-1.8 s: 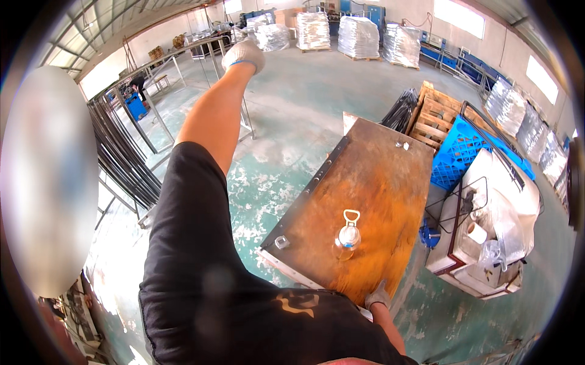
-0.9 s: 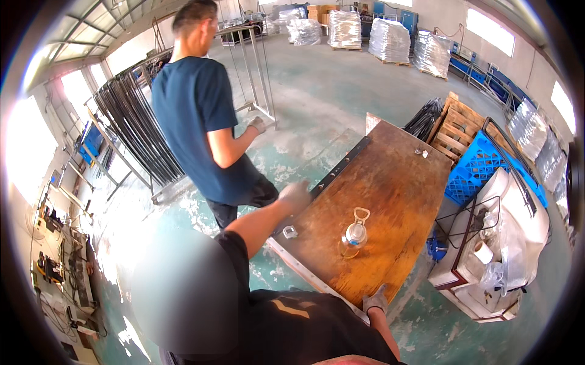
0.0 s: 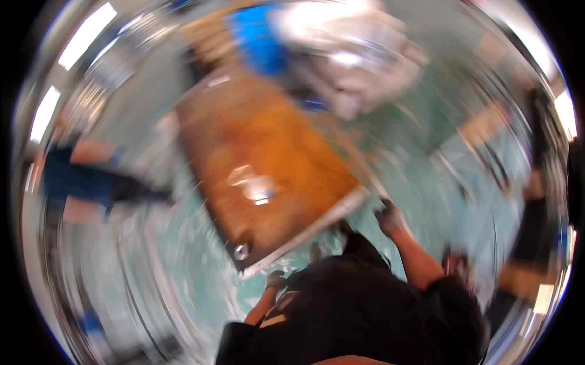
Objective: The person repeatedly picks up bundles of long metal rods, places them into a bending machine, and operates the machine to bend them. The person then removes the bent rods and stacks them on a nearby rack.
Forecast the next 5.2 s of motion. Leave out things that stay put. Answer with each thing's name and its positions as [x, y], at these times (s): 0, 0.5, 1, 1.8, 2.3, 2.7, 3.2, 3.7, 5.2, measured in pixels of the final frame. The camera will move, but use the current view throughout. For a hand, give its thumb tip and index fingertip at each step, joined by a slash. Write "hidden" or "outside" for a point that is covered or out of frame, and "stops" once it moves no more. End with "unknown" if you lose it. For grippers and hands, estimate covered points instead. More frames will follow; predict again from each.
left hand: [286, 277]/[284, 275] [286, 258]/[284, 255] [364, 316]/[365, 312] [478, 356]/[480, 352] [476, 360]/[478, 358] outside stops
right hand: [376, 212]/[381, 200] [387, 316]/[394, 312] outside outside [474, 364]/[476, 363] [474, 363]/[476, 362] outside/[475, 364] outside/[478, 364] [480, 364]/[477, 360]

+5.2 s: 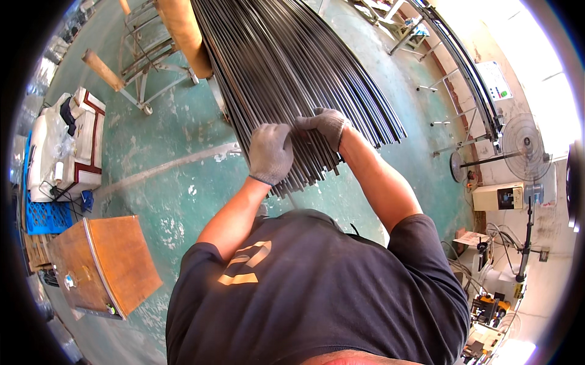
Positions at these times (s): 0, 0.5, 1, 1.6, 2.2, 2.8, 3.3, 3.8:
bundle of long dark metal rods: [291, 89] [291, 82] [291, 43] [322, 101] [396, 299] [414, 308] [444, 335] [456, 344]
left hand: [287, 138]/[287, 131] [287, 139]/[287, 133] [286, 137]/[288, 132] [309, 111]/[316, 119] [354, 152]/[356, 163] [388, 179]/[386, 181] [461, 292]/[459, 293] [480, 316]/[477, 317]
right hand: [299, 118]/[301, 122] [305, 108]/[299, 119] [322, 93]/[339, 113] [396, 283]/[403, 287] [412, 360]/[412, 361] [427, 351]/[428, 350] [440, 353]/[438, 356] [454, 347]/[454, 345]

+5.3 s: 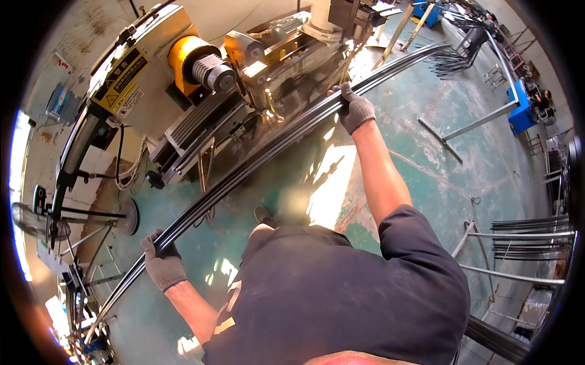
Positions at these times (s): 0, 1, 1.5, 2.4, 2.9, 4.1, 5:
bundle of long dark metal rods: [251, 162] [278, 83] [278, 85] [275, 105] [330, 23] stops
left hand: [141, 242]/[150, 237] [134, 197]/[136, 191] [138, 191]/[140, 185] [141, 193]/[149, 182] [202, 189]/[208, 189] [368, 106]/[367, 107] [432, 50]/[429, 50]
right hand: [345, 84]/[339, 87] [312, 27]/[315, 30] [329, 26]/[330, 27] [306, 35]/[306, 37] [305, 100]/[309, 100] [429, 142]/[421, 145] [440, 57]/[438, 60]

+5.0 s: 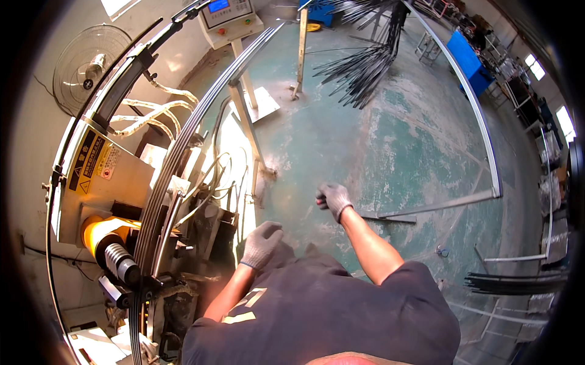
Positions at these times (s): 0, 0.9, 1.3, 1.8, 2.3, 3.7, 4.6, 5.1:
bundle of long dark metal rods: [140, 278] [198, 173] [200, 177] [212, 156] [214, 149] [234, 134] [154, 260] [154, 260]
left hand: [280, 232]/[279, 227] [231, 72]/[229, 79] [237, 66]/[236, 70] [253, 51]/[252, 54] [259, 42]/[259, 45] [269, 36]/[266, 42] [244, 165]/[243, 165] [237, 281]/[235, 278]
right hand: [321, 185]/[319, 191] [235, 66]/[236, 74] [240, 54]/[242, 62] [257, 41]/[258, 46] [267, 38]/[269, 43] [276, 28]/[276, 33] [259, 112]/[268, 118] [209, 199]/[201, 198]

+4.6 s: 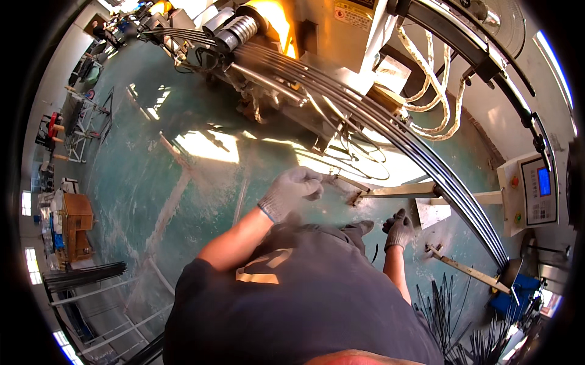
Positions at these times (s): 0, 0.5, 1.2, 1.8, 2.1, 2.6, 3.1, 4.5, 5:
bundle of long dark metal rods: [279, 66] [279, 66] [252, 58] [251, 53] [216, 41] [225, 44] [218, 49] [206, 44] [210, 41]
left hand: [317, 181]/[321, 179] [215, 144]/[220, 142] [203, 113]/[207, 116] [190, 109]/[193, 111] [176, 82]/[179, 85] [181, 37]/[188, 41] [184, 36]/[192, 36] [184, 70]/[187, 71] [180, 72]/[183, 74]
right hand: [403, 209]/[394, 217] [285, 133]/[288, 124] [339, 92]/[338, 72] [350, 105]/[353, 74] [219, 72]/[219, 62] [187, 28]/[195, 28] [183, 35]/[185, 38] [179, 38]/[184, 34] [189, 49]/[199, 31]

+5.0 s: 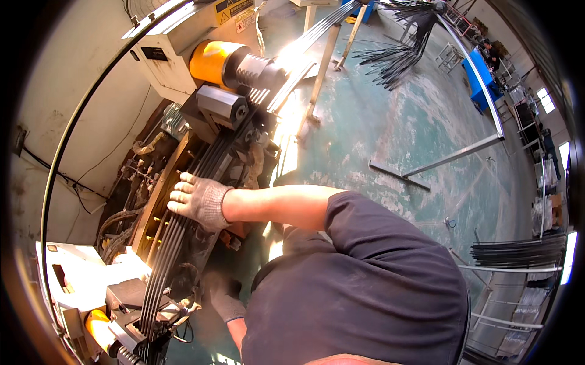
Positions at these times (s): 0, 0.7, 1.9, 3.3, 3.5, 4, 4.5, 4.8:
bundle of long dark metal rods: [203, 173] [197, 191] [227, 147] [223, 155] [223, 157] [217, 170] [216, 175] [215, 179]
left hand: [219, 281]/[221, 276] [226, 291]/[227, 289] [255, 217]/[256, 218] [256, 214]/[258, 219] [258, 215]/[260, 216] stops
right hand: [202, 224]/[173, 203] [220, 210]/[220, 204] [278, 61]/[277, 62] [288, 51]/[287, 50] [287, 52]/[287, 52] [287, 50]/[287, 51] [289, 46]/[289, 46] [290, 47]/[291, 48]

